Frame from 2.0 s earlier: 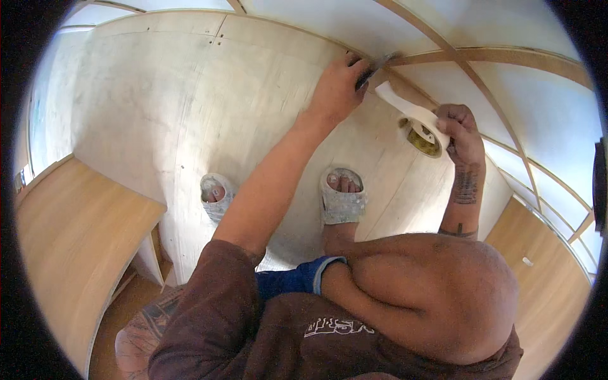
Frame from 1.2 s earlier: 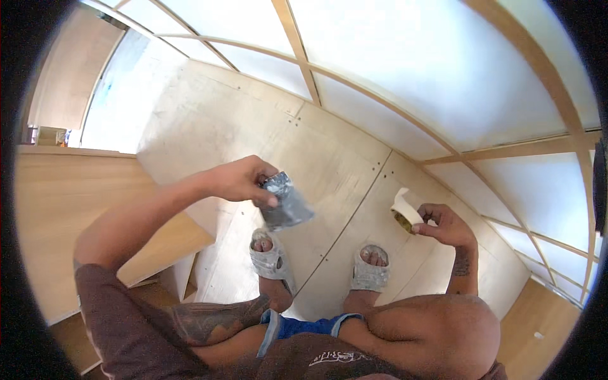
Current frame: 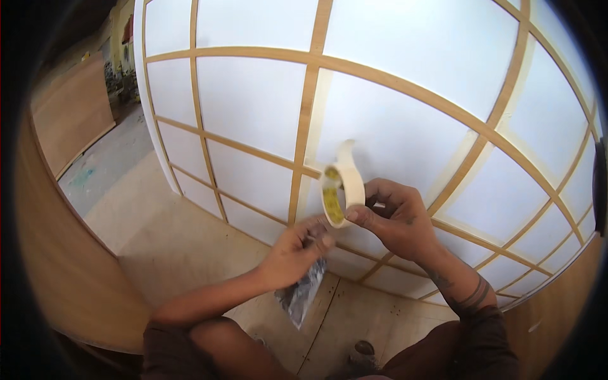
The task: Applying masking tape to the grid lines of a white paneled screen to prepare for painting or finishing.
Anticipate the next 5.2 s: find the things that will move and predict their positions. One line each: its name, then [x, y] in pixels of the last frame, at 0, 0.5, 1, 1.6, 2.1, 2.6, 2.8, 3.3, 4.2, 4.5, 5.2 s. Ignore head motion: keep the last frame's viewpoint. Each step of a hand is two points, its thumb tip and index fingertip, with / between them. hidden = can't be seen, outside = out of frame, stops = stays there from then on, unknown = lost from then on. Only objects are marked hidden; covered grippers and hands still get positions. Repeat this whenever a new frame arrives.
roll of cream masking tape: [342, 195] [326, 183] [323, 194] [290, 194] [287, 197] [310, 204] [310, 205] [325, 189] [332, 61] [318, 74] [322, 63]
paint-stained metal scraper blade: [301, 290] [304, 283] [299, 287] [306, 273] [369, 235] [373, 222] [375, 221] [375, 195] [429, 35] [429, 10] [424, 5]
left hand: [332, 235]/[335, 222] [324, 219]/[313, 211] [313, 214]/[309, 200] [301, 203]/[299, 208] [286, 197]/[289, 206] [307, 209]/[314, 209] [305, 210]/[312, 211] [325, 195]/[332, 197] [345, 60]/[340, 53] [334, 73]/[334, 77] [331, 57]/[339, 60]
right hand: [346, 209]/[349, 210] [326, 209]/[327, 202] [327, 212]/[329, 209] [321, 241]/[317, 227] [357, 201]/[351, 204] [328, 201]/[322, 158] [339, 200]/[326, 158] [348, 140]/[344, 131] outside outside outside

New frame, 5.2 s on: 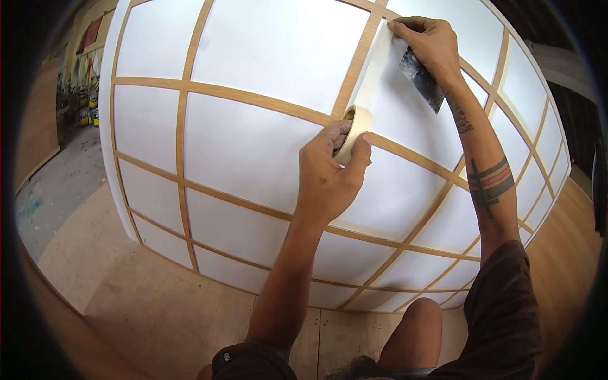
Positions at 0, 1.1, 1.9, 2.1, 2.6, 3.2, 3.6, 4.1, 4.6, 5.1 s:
paint-stained metal scraper blade: [421, 79] [419, 73] [417, 73] [417, 72] [419, 71] [425, 88] [434, 98] [425, 94] stops
right hand: [392, 25]/[397, 22] [389, 21]/[393, 16] [389, 20]/[392, 17] [389, 21]/[393, 18] [389, 22]/[394, 18] [396, 29]/[389, 22] [405, 36]/[396, 26] [383, 39]/[390, 27] [379, 39]/[386, 25] [377, 39]/[386, 35]

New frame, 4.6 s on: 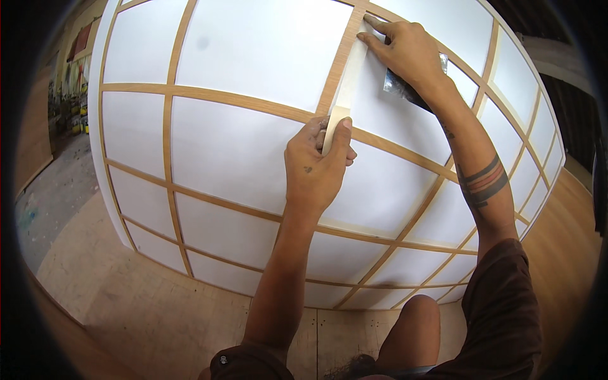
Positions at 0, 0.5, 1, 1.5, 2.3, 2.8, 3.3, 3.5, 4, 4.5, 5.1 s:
left hand: [350, 116]/[344, 125] [355, 131]/[349, 128] [346, 136]/[346, 137] [359, 145]/[356, 140] [370, 155]/[365, 144] [369, 154]/[363, 142] [365, 153]/[359, 144] stops
right hand: [364, 33]/[371, 20] [362, 34]/[371, 29] [361, 42]/[375, 49] [360, 48]/[365, 46] [353, 44]/[367, 40] [359, 36]/[371, 41] [358, 33]/[371, 40] [359, 33]/[371, 41] [368, 36]/[375, 46] [367, 34]/[372, 34] [369, 35]/[371, 27]

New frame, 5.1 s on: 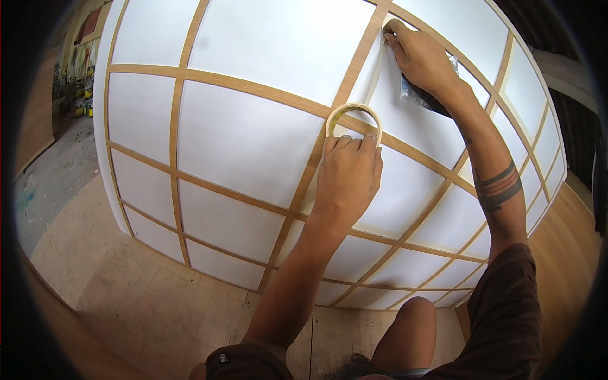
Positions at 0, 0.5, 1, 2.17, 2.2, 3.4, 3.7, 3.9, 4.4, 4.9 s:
roll of cream masking tape: [353, 129] [353, 130] [354, 130] [360, 131] [360, 131] [363, 133] [368, 133] [370, 133] [373, 128] [368, 125]
paint-stained metal scraper blade: [425, 93] [422, 93] [423, 94] [431, 91] [431, 91] [428, 93] [426, 95] [419, 99] [425, 92] [452, 65]
left hand: [377, 149]/[371, 141] [377, 150]/[371, 141] [378, 149]/[371, 147] [382, 151]/[376, 143] [383, 151]/[377, 144] [386, 148]/[380, 142] [379, 134]/[379, 137] [381, 134]/[383, 138] [382, 128]/[387, 131] [374, 121]/[382, 124]
right hand: [389, 35]/[391, 27] [390, 32]/[391, 28] [391, 30]/[399, 37] [381, 39]/[392, 48] [381, 39]/[391, 48] [391, 31]/[393, 35] [384, 35]/[385, 29] [381, 40]/[384, 30] [384, 39]/[386, 27] [404, 52]/[389, 46]

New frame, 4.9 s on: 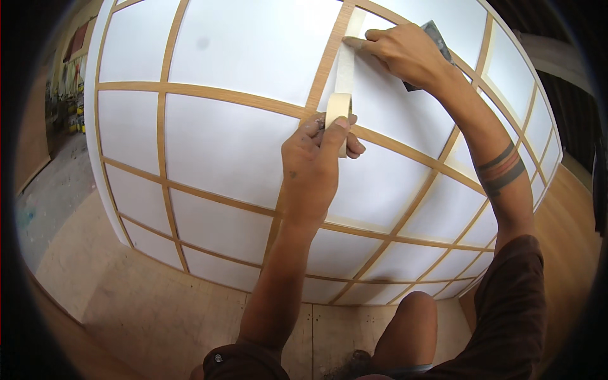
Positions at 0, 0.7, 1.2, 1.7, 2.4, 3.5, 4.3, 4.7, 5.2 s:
roll of cream masking tape: [338, 121] [327, 123] [329, 123] [328, 123] [330, 125] [330, 130] [327, 134] stops
paint-stained metal scraper blade: [427, 52] [415, 98] [384, 17] [369, 28] [351, 81] [357, 63] [362, 63] [355, 77] [359, 63]
left hand: [342, 116]/[354, 119] [332, 116]/[343, 121] [333, 116]/[344, 120] [334, 117]/[344, 119] [338, 122]/[344, 125] [338, 128]/[341, 132] [334, 131]/[334, 145] stops
right hand: [377, 45]/[362, 40] [384, 63]/[389, 72] [400, 22]/[402, 17] [382, 46]/[375, 32] [371, 102]/[359, 84] [373, 81]/[364, 68] [381, 80]/[371, 66] [371, 99]/[359, 82] [377, 84]/[366, 68]

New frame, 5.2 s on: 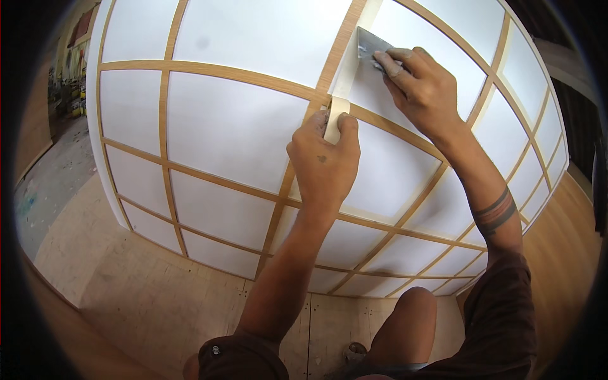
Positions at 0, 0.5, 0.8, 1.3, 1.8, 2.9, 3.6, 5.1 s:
paint-stained metal scraper blade: [375, 48] [370, 64] [365, 76] [359, 91] [376, 60] [371, 66] [369, 76] [383, 61]
left hand: [344, 114]/[345, 131] [343, 115]/[343, 133] [343, 114]/[344, 133] [345, 115]/[346, 129] [342, 118]/[345, 136] [338, 121]/[342, 135] [338, 121]/[339, 147] [348, 115]/[349, 137]
right hand: [392, 71]/[382, 54] [384, 87]/[374, 69] [380, 101]/[368, 80] [374, 117]/[361, 95] [392, 79]/[383, 62] [388, 88]/[375, 69] [385, 100]/[372, 78] [393, 51]/[396, 48]

